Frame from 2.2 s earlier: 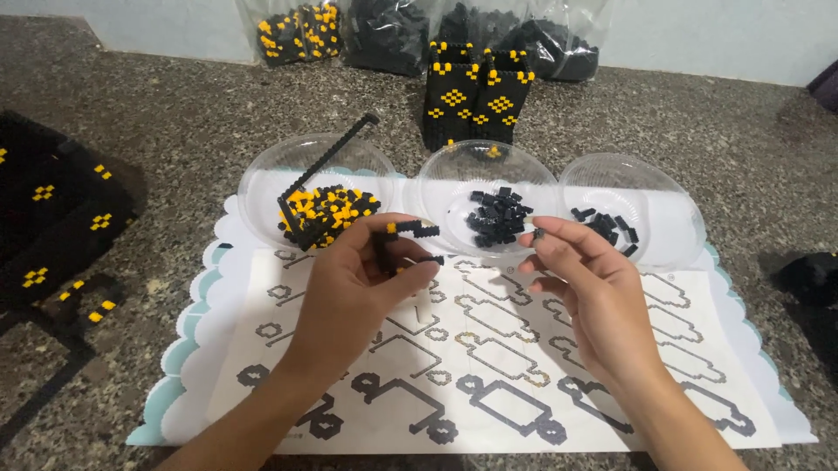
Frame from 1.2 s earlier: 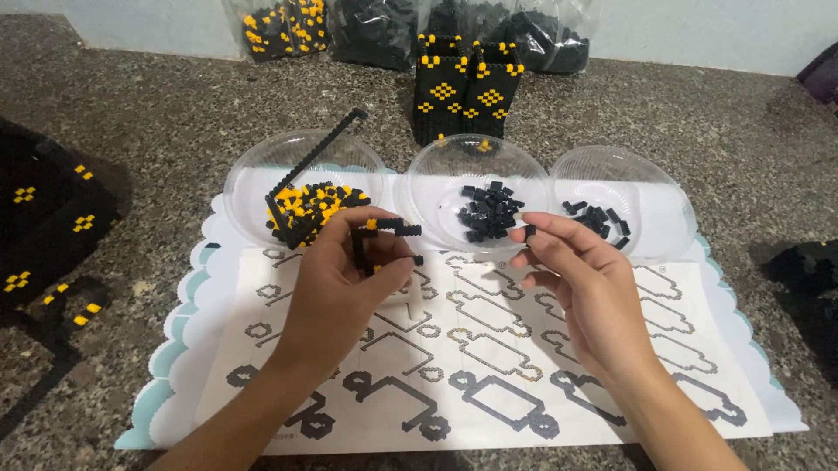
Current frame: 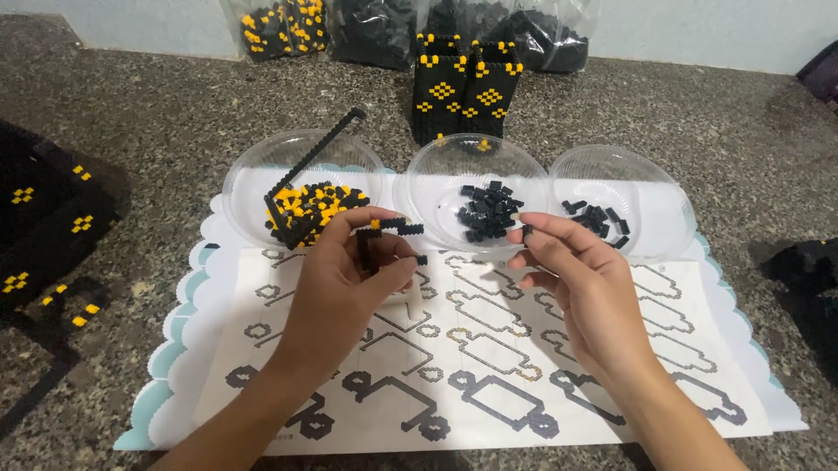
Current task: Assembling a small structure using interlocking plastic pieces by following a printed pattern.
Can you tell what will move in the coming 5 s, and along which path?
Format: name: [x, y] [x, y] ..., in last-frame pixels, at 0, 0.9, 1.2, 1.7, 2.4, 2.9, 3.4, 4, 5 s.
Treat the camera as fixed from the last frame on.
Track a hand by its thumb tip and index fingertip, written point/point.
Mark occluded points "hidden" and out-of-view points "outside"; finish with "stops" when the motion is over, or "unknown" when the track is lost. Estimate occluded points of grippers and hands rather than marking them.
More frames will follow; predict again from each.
small black and yellow brick frame: [375, 238] [374, 237] [373, 238] [378, 238] [405, 258] stops
small black brick: [526, 232] [526, 229] [525, 230] [520, 233] [452, 286] stops
left hand: [411, 264]/[397, 223] [409, 265]/[396, 222] [408, 264]/[395, 223] [412, 266]/[395, 225] [440, 283]/[432, 267] stops
right hand: [535, 239]/[520, 222] [536, 239]/[519, 216] [534, 239]/[516, 218] [525, 245]/[516, 221] [462, 298]/[453, 279] [460, 298]/[453, 278] [461, 298]/[451, 282] [461, 298]/[451, 279] [460, 303]/[456, 263]

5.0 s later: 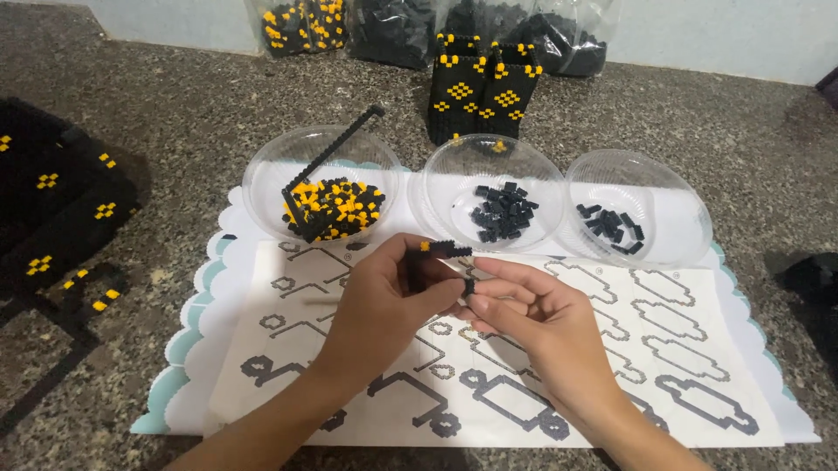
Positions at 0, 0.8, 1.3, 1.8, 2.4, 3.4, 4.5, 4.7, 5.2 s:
small black and yellow brick frame: [424, 262] [427, 262] [428, 263] [438, 271] [435, 271] [425, 269] [456, 333] [447, 335] [449, 335]
small black brick: [469, 288] [471, 290] [471, 292] [481, 313] [478, 313] hidden hidden hidden hidden
small white plastic mallet: [321, 301] [321, 301] [321, 301] [321, 301] [321, 301] [321, 301] [407, 297] [402, 290] [464, 301]
left hand: [458, 286]/[448, 266] [461, 289]/[452, 271] [462, 290]/[451, 273] [475, 301]/[459, 279] [470, 301]/[451, 282] [471, 289]/[460, 261] [411, 316]/[407, 277] [381, 291]/[388, 284] [447, 303]/[449, 310]
right hand: [477, 304]/[473, 264] [478, 310]/[476, 263] [479, 315]/[474, 267] [484, 300]/[480, 260] [481, 302]/[482, 255] [477, 312]/[486, 256] [495, 347]/[478, 326] [477, 344]/[465, 330] [496, 332]/[490, 317]

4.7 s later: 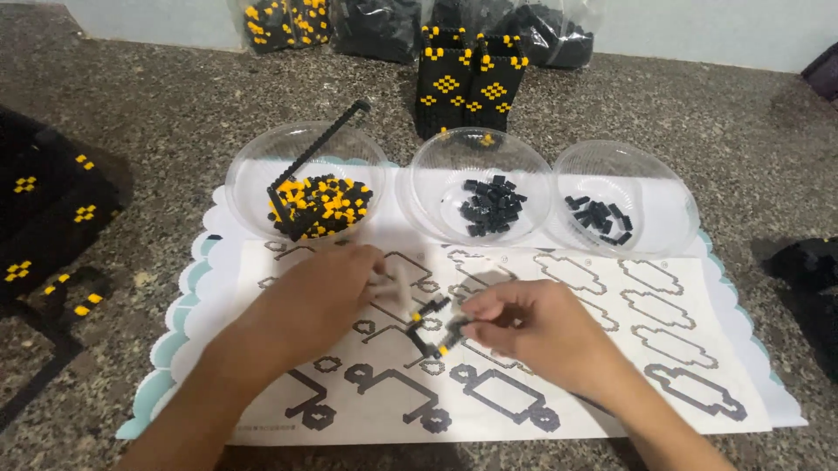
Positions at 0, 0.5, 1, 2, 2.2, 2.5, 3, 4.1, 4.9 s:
small black and yellow brick frame: [436, 327] [438, 327] [436, 327] [433, 327] [432, 327] [431, 326] [430, 324] [456, 264] [455, 239]
small white plastic mallet: [390, 284] [451, 292] [453, 295] [446, 299] [447, 301] [449, 315] [444, 312] [405, 270] [433, 309]
left hand: [369, 285]/[377, 278] [434, 295]/[437, 302] [437, 298]/[417, 317] [430, 303]/[414, 315] [429, 304]/[414, 316] [430, 319]/[417, 327] [425, 315]/[410, 325] [395, 266]/[391, 270] [445, 277]/[428, 187]
right hand: [467, 335]/[454, 321] [485, 323]/[479, 308] [477, 320]/[472, 309] [477, 319]/[483, 307] [479, 319]/[489, 310] [476, 320]/[487, 311] [478, 321]/[488, 312] [523, 277]/[546, 263] [500, 278]/[533, 272]

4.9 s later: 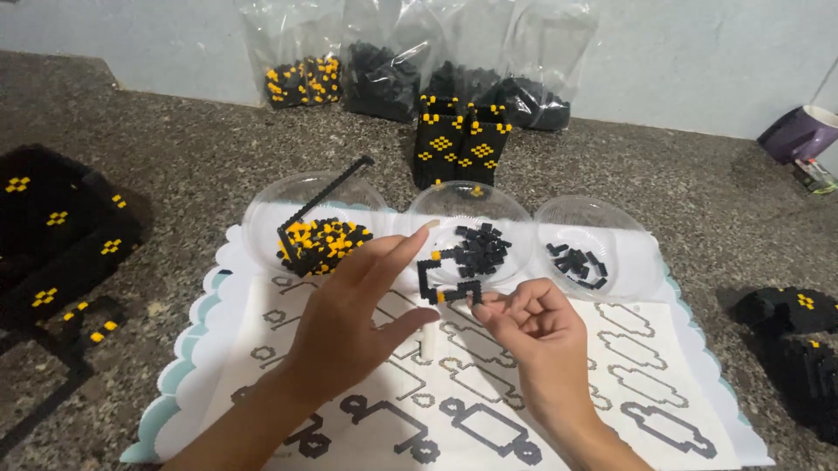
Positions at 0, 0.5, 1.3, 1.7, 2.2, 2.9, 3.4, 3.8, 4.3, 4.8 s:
small black and yellow brick frame: [445, 280] [441, 278] [439, 278] [461, 306] [472, 321] [473, 326] [476, 330] [468, 308] [466, 308] [444, 329]
left hand: [435, 313]/[422, 235] [424, 296]/[420, 253] [424, 296]/[421, 253] [444, 328]/[447, 276] [457, 342]/[463, 293] [458, 346]/[464, 296] [462, 351]/[466, 301] [453, 332]/[458, 279] [455, 336]/[457, 280] [444, 315]/[444, 288]
right hand: [485, 316]/[514, 311] [475, 320]/[501, 317] [474, 320]/[500, 317] [501, 295]/[496, 295] [499, 306]/[498, 285] [503, 311]/[507, 288] [503, 312]/[504, 289] [498, 304]/[481, 279] [502, 299]/[483, 285] [464, 332]/[457, 306]

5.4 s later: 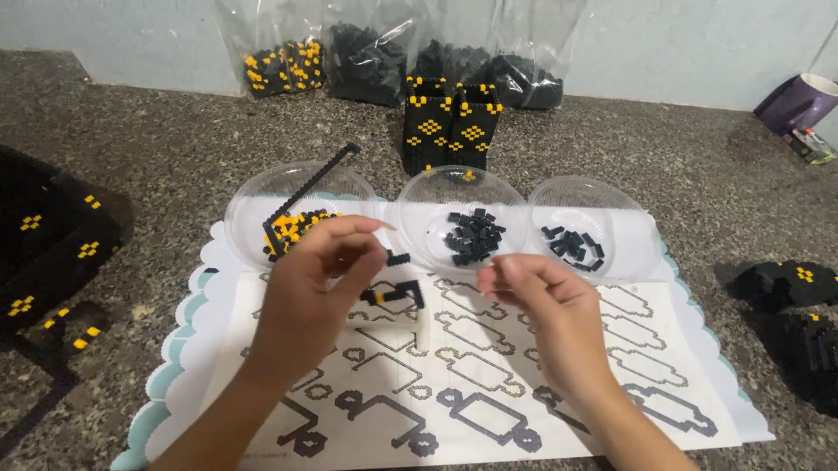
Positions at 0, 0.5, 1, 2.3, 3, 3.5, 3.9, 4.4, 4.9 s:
small black and yellow brick frame: [389, 280] [409, 305] [448, 254] [435, 265] [434, 266] [435, 265] [437, 265] [443, 257] [444, 255]
long bent black brick strip: [304, 187] [304, 187] [304, 187] [304, 187] [304, 187] [304, 187] [304, 187] [304, 191] [227, 151]
left hand: [380, 254]/[379, 231] [409, 281]/[408, 251] [417, 290]/[421, 254] [423, 293]/[430, 285] [420, 290]/[426, 293] [422, 290]/[429, 285] [427, 300]/[425, 287] [343, 256]/[330, 231] [309, 234]/[319, 212]
right hand: [504, 269]/[488, 270] [442, 320]/[426, 337] [480, 285]/[460, 291] [469, 299]/[449, 296] [465, 304]/[446, 300] [465, 301]/[446, 298] [468, 299]/[449, 295] [474, 291]/[458, 288] [475, 291]/[460, 288]

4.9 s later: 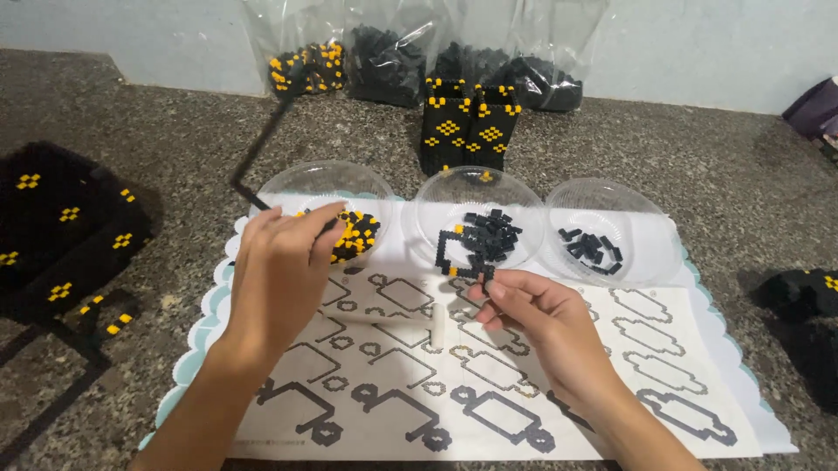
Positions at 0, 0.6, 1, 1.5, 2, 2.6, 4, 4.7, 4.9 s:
small black and yellow brick frame: [462, 254] [471, 246] [498, 232] [461, 254] [452, 259] [390, 220] [270, 183] [300, 185] [368, 198]
long bent black brick strip: [257, 148] [265, 166] [283, 162] stops
tiny yellow brick: hidden hidden hidden hidden hidden hidden [341, 233] [480, 244] [531, 248]
left hand: [332, 229]/[341, 209] [343, 226]/[345, 212] [400, 246]/[403, 229] [442, 289]/[441, 252] [442, 285]/[447, 264] [378, 242]/[391, 234] [246, 176]/[274, 202] [301, 178]/[310, 196] [386, 238]/[366, 206]
right hand: [493, 289]/[478, 287] [499, 284]/[483, 278] [525, 269]/[504, 276] [491, 290]/[474, 294] [490, 291]/[465, 298] [542, 255]/[519, 245] [345, 235]/[337, 233] [464, 218]/[457, 232] [542, 257]/[531, 250]

